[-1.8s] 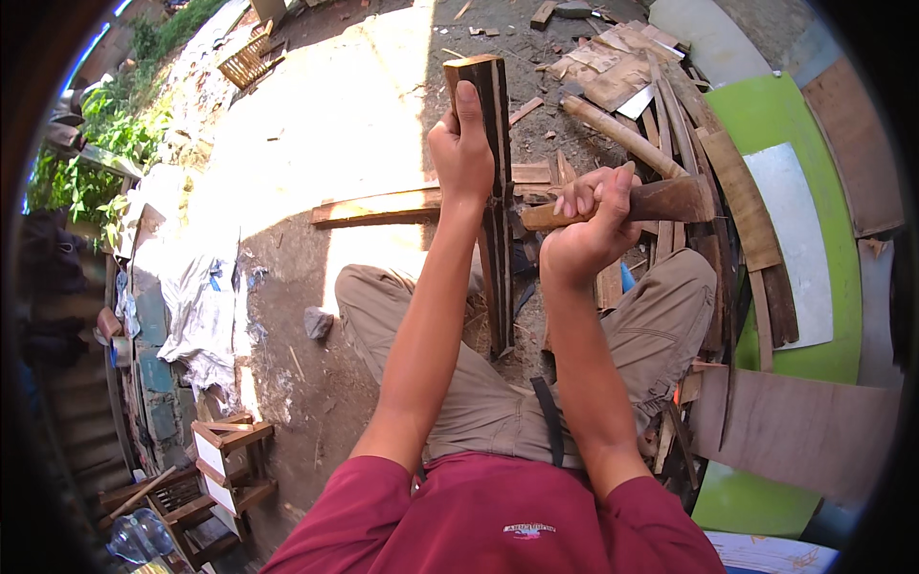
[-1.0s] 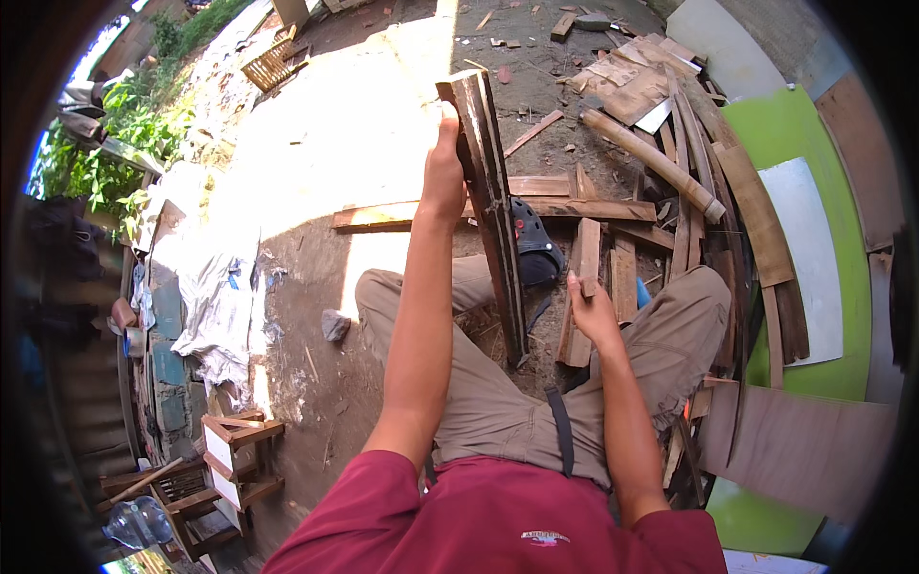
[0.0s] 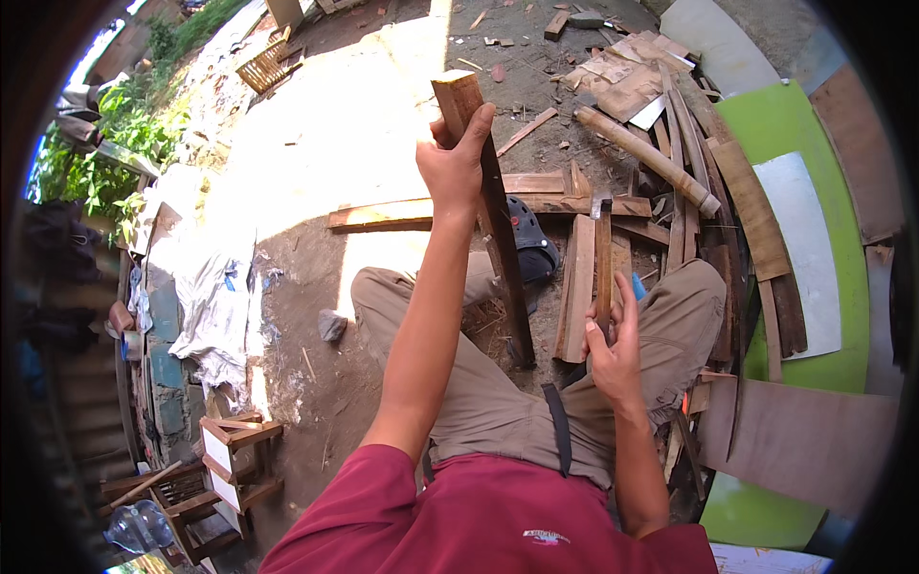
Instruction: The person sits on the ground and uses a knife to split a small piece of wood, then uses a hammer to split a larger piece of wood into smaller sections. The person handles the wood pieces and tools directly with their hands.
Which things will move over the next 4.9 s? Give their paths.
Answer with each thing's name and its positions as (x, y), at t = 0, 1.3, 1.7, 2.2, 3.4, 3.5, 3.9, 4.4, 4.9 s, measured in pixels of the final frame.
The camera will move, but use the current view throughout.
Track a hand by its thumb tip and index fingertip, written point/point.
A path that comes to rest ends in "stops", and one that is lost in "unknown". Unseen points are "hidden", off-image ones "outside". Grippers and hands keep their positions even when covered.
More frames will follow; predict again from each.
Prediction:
dark wooden plank with nails: (494, 215) (518, 215) (517, 216) (511, 179) (527, 204) (536, 207) (505, 222) (513, 208) (486, 212)
claw hammer with wooden handle: (603, 265) (628, 174) (605, 208) (645, 248) (635, 244) (655, 233) (665, 236) (605, 268) (639, 291)
left hand: (481, 107)/(473, 115) (471, 115)/(514, 121) (470, 112)/(516, 119) (460, 88)/(503, 98) (494, 183)/(482, 162) (499, 187)/(486, 165) (455, 216)/(451, 176) (454, 192)/(454, 160) (385, 134)/(422, 117)
right hand: (588, 321)/(599, 285) (667, 227)/(648, 238) (651, 257)/(635, 269) (639, 319)/(632, 295) (634, 352)/(668, 265) (633, 349)/(674, 258) (656, 353)/(688, 261) (638, 368)/(651, 277) (644, 361)/(656, 308)

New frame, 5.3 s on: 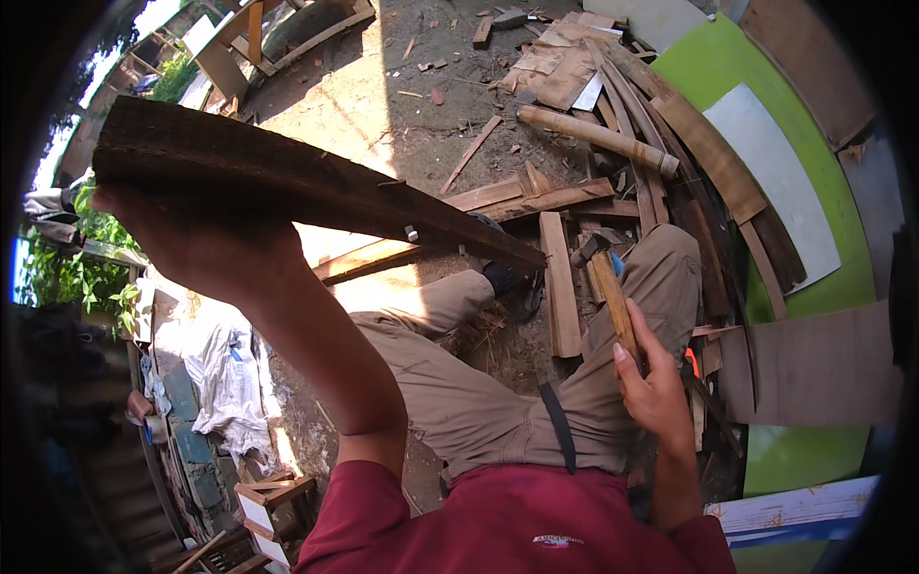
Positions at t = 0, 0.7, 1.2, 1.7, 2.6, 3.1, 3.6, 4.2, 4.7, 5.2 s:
dark wooden plank with nails: (352, 198) (410, 145) (415, 154) (435, 165) (416, 180) (404, 187) (400, 197) (371, 227) (397, 245) (417, 311)
claw hammer with wooden handle: (615, 298) (551, 314) (475, 178) (490, 198) (489, 193) (478, 203) (468, 206) (477, 249) (485, 283) (539, 267)
left hand: (110, 212)/(137, 138) (357, 130)/(367, 119) (394, 168)/(398, 141) (438, 180)/(421, 153) (407, 202)/(395, 166) (393, 212)/(379, 178) (387, 230)/(372, 190) (286, 292)/(308, 241) (306, 314)/(355, 295) (271, 407)/(323, 418)
right hand: (621, 353)/(628, 309) (558, 358)/(569, 317) (490, 248)/(504, 190) (502, 255)/(515, 201) (496, 250)/(508, 208) (483, 259)/(492, 221) (470, 264)/(476, 230) (486, 282)/(488, 287) (480, 293)/(484, 308) (541, 253)/(521, 265)

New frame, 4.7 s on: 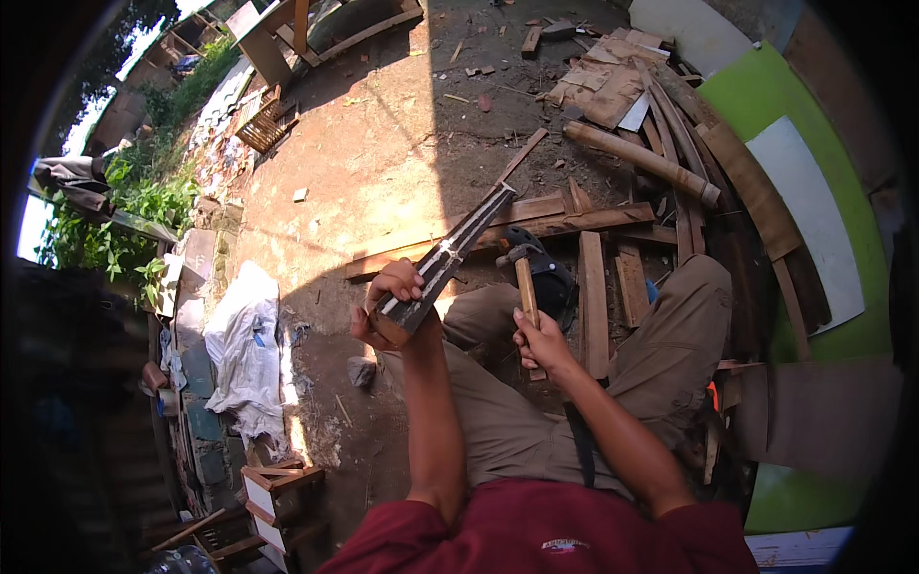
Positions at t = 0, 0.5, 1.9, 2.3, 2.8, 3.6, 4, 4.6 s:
dark wooden plank with nails: (449, 254) (465, 324) (685, 261) (713, 235) (598, 206) (504, 244) (537, 241) (570, 215)
claw hammer with wooden handle: (527, 298) (581, 289) (662, 300) (662, 268) (633, 272) (592, 279) (673, 167) (736, 223)
left hand: (348, 313)/(401, 300) (303, 403)/(356, 420) (514, 269)/(521, 276) (639, 251)/(635, 221) (633, 222)/(594, 176) (529, 222)/(499, 205) (570, 230)/(541, 209) (603, 230)/(571, 214)
right hand: (521, 309)/(522, 323) (586, 275)/(563, 284) (657, 277)/(655, 267) (624, 298)/(639, 275) (554, 331)/(571, 291) (568, 304)/(581, 299) (648, 225)/(636, 222) (741, 303)/(725, 263)

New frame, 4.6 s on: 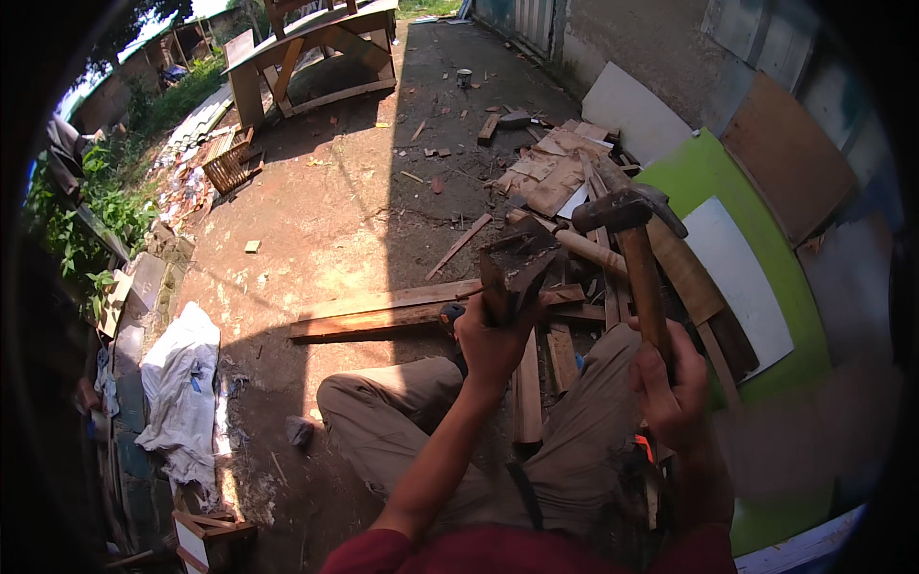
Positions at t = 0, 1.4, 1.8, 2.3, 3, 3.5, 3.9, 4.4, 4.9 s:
dark wooden plank with nails: (511, 291) (560, 279) (556, 283) (577, 298) (439, 305) (454, 279) (519, 265) (571, 263) (539, 250)
claw hammer with wooden handle: (645, 287) (673, 276) (664, 266) (707, 213) (544, 359) (536, 363) (569, 357) (637, 326) (610, 295)
left hand: (538, 304)/(512, 290) (572, 306)/(550, 279) (567, 312)/(548, 292) (584, 330)/(568, 306) (420, 304)/(438, 274) (413, 263)/(436, 252) (505, 264)/(510, 247) (562, 285)/(569, 262) (532, 258)/(542, 246)
right hand: (651, 343)/(638, 318) (698, 333)/(700, 329) (703, 316)/(703, 313) (726, 300)/(723, 306) (534, 366)/(532, 379) (536, 381)/(524, 385) (587, 392)/(576, 362) (672, 342)/(654, 344) (645, 322)/(630, 301)

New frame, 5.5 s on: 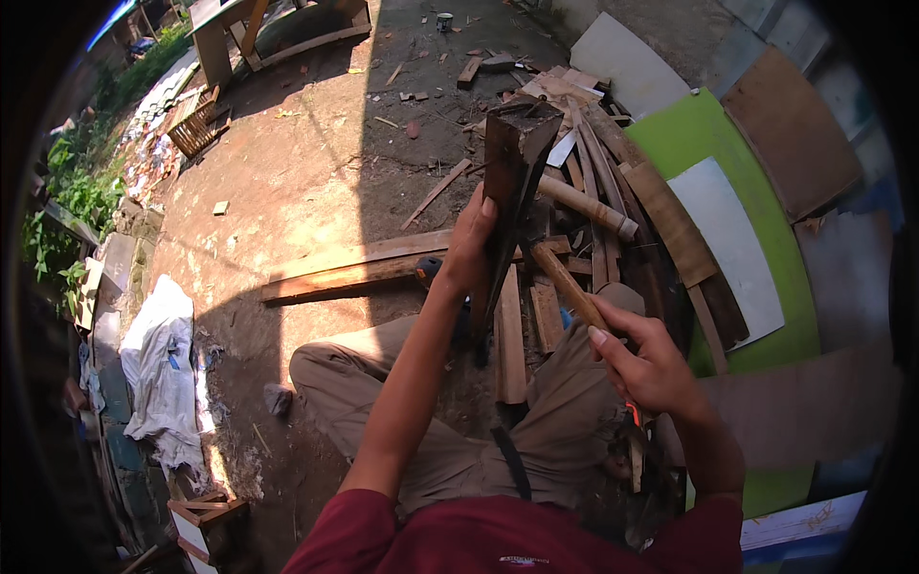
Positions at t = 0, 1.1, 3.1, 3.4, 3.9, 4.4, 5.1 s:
dark wooden plank with nails: (507, 208) (502, 197) (480, 218) (491, 224) (498, 224) (489, 213) (465, 236)
claw hammer with wooden handle: (570, 291) (568, 270) (526, 275) (542, 280) (558, 283) (549, 290) (535, 308)
left hand: (490, 198)/(512, 182) (488, 198)/(506, 171) (453, 197)/(484, 180) (468, 205)/(493, 181) (480, 215)/(501, 183) (403, 196)/(457, 157) (476, 226)/(485, 158)
right hand: (599, 331)/(587, 294) (602, 312)/(588, 278) (522, 324)/(516, 289) (547, 323)/(528, 293) (577, 302)/(558, 337) (567, 300)/(551, 337) (552, 328)/(543, 373)

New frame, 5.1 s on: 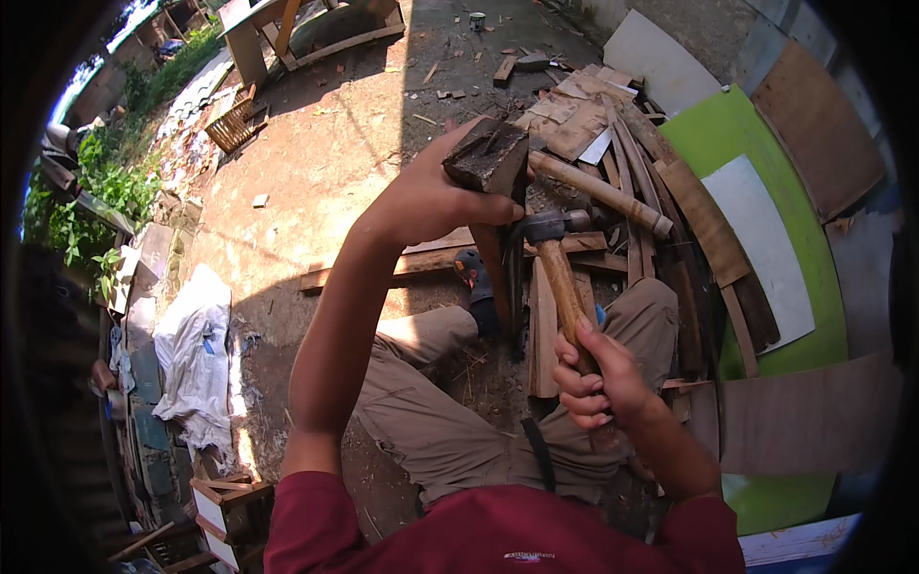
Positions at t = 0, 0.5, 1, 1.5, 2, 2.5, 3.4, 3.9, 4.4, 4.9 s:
dark wooden plank with nails: (500, 222) (439, 244) (462, 227) (479, 235) (438, 280) (445, 240) (460, 243) (461, 237) (419, 232) (419, 243)
claw hammer with wooden handle: (566, 294) (573, 320) (529, 299) (556, 310) (570, 391) (514, 313) (523, 314) (525, 308) (488, 431) (508, 338)
left hand: (509, 212)/(517, 149) (416, 234)/(426, 163) (468, 211)/(474, 160) (495, 240)/(500, 172) (408, 292)/(440, 204) (436, 239)/(441, 172) (470, 219)/(471, 169) (472, 214)/(465, 173) (365, 173)/(369, 169) (389, 224)/(396, 173)
right hand: (582, 314)/(572, 359) (595, 335)/(590, 378) (547, 314)/(527, 359) (581, 327)/(569, 374) (603, 389)/(604, 432) (538, 325)/(519, 369) (527, 345)/(510, 376) (528, 342)/(514, 371) (499, 447)/(502, 448) (522, 361)/(558, 333)

